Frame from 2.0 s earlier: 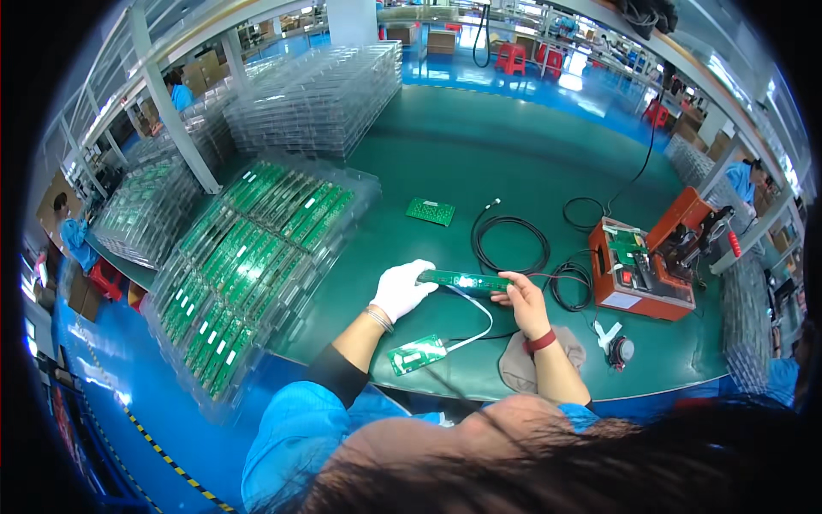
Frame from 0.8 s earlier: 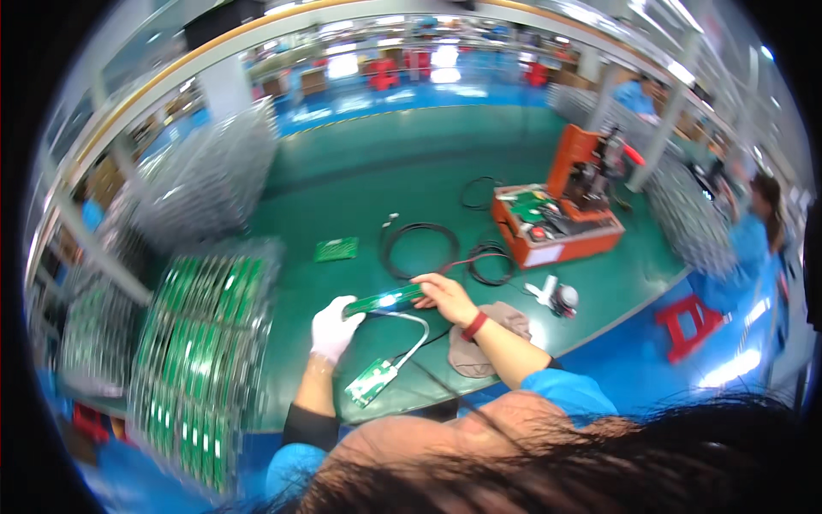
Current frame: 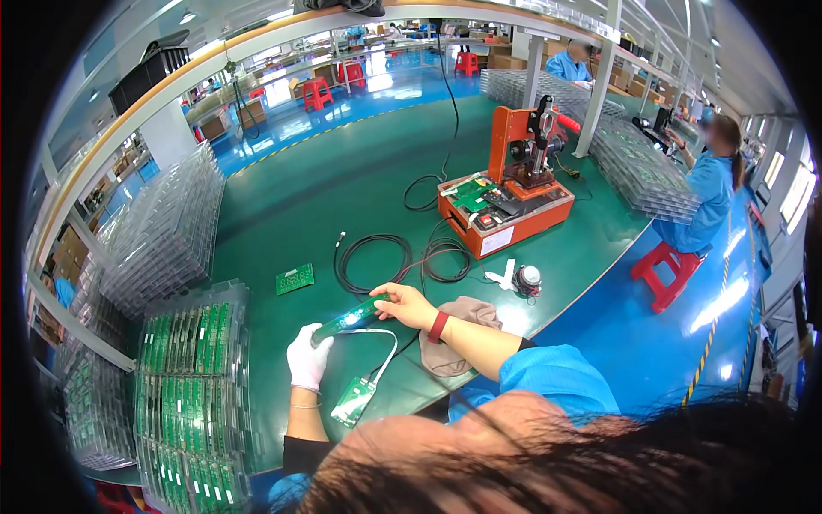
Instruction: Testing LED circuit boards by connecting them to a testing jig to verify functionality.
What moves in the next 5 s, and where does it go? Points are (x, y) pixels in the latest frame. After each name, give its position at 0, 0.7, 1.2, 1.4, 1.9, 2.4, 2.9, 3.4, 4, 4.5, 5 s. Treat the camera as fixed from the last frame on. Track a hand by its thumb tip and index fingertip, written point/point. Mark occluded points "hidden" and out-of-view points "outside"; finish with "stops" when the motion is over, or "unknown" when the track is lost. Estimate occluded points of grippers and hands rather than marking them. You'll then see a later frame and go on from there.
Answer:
left hand: (328, 347)/(318, 331) (331, 348)/(320, 332) (322, 352)/(309, 336) (318, 350)/(306, 335) (323, 346)/(311, 329) (326, 343)/(316, 326) (329, 334)/(317, 321) (340, 335)/(329, 326) stops
right hand: (378, 307)/(372, 298) (380, 312)/(373, 300) (372, 317)/(366, 304) (369, 316)/(362, 302) (376, 318)/(369, 303) (376, 314)/(370, 300) (381, 303)/(373, 282) (391, 306)/(383, 288) stops

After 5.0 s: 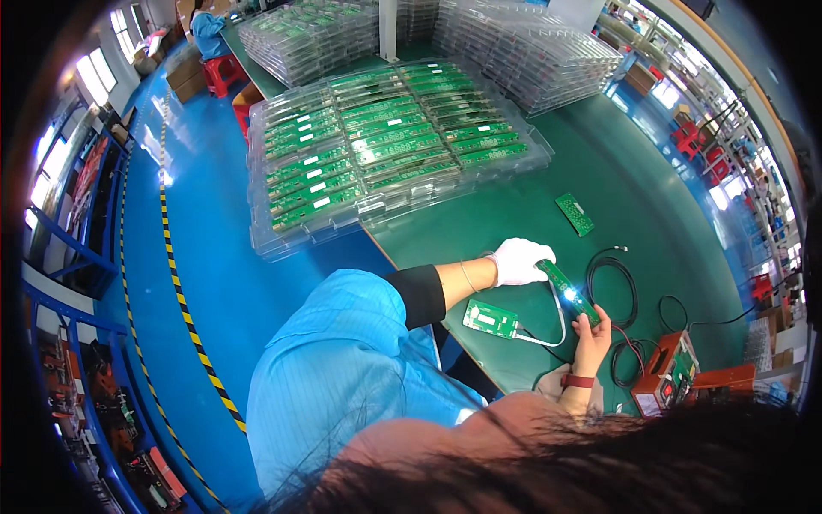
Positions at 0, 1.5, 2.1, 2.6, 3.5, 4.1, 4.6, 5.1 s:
left hand: (540, 277)/(546, 260) (523, 284)/(535, 269) (527, 277)/(538, 261) (530, 278)/(542, 263) stops
right hand: (582, 318)/(592, 306) (568, 326)/(585, 314) (568, 315)/(583, 304) (572, 318)/(586, 306) (576, 315)/(584, 309) (615, 338)/(631, 330) (612, 454)/(636, 453) (609, 438)/(634, 433)

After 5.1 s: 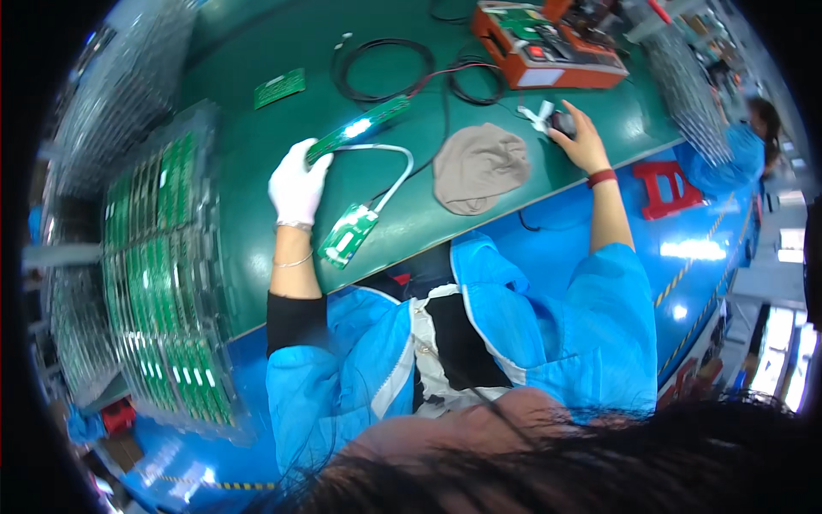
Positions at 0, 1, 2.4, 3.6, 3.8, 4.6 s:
long green LED circuit board: (358, 127) (357, 129) (367, 130) (363, 139) (366, 141) (344, 84)
white ribbon cable: (410, 157) (410, 157) (410, 157) (410, 157) (410, 157) (429, 196)
red and black power wire: (451, 69) (451, 69) (453, 71) (456, 66) (454, 78) (447, 102)
left hand: (327, 159)/(314, 145) (325, 162)/(313, 146) (329, 165)/(320, 150) (349, 170)/(343, 140) (351, 173)/(346, 144) (349, 126)/(337, 98)
right hand: (556, 133)/(567, 105) (560, 136)/(562, 114) (413, 110)/(393, 93) (400, 115)/(390, 110) (402, 121)/(389, 121) (376, 146)/(371, 143)

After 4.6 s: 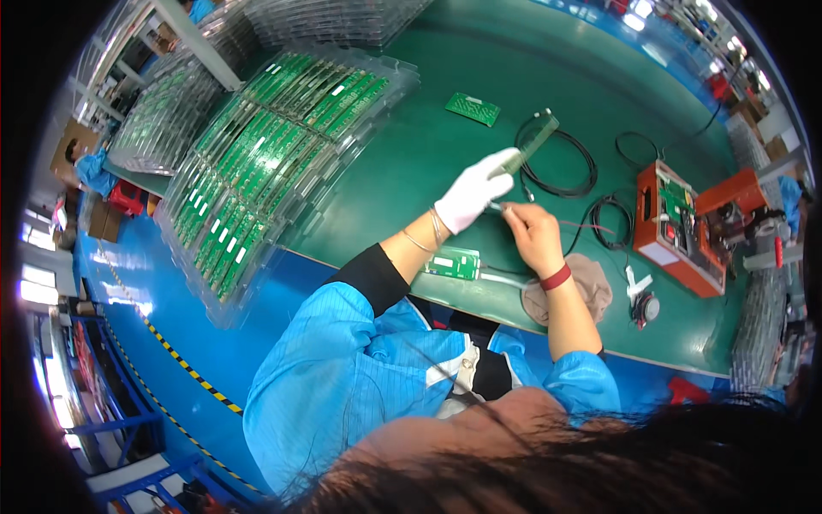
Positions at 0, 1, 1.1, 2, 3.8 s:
long green LED circuit board: (525, 149) (512, 137) (509, 171) (209, 217) (207, 197)
white ribbon cable: (520, 283) (510, 305) (510, 306) stops
left hand: (507, 185)/(513, 155) (488, 175)/(503, 145) (463, 190)/(482, 161) (200, 232)/(202, 219) (204, 206)/(201, 208)
right hand: (512, 214)/(510, 209) (514, 222)/(508, 222) (516, 217)/(509, 216) (532, 208)/(524, 203) (529, 209)/(520, 204)

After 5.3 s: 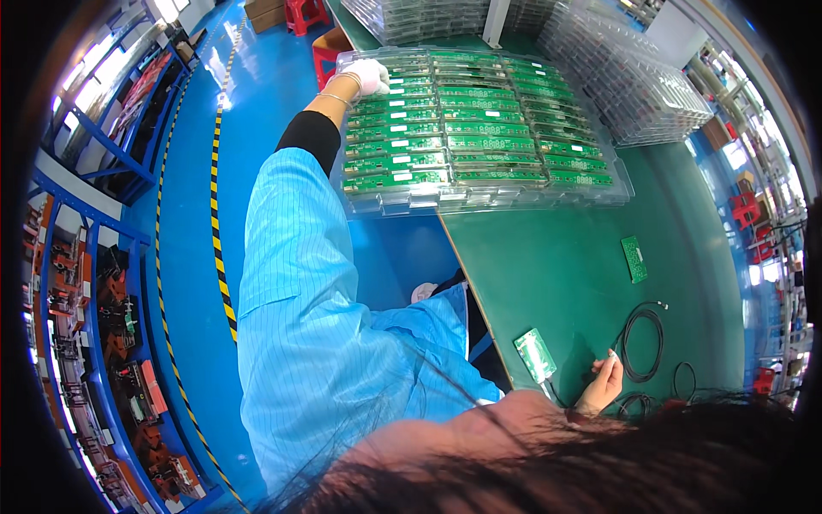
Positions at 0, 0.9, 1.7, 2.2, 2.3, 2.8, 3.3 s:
long green LED circuit board: hidden (397, 65) (397, 65) (395, 66) (394, 67) (427, 28) (601, 291)
left hand: (382, 91)/(381, 87) (386, 109)/(388, 100) (380, 77)/(379, 76) (391, 68)/(383, 70) (391, 68)/(385, 71) (419, 29)/(420, 25) (613, 284)/(620, 283)

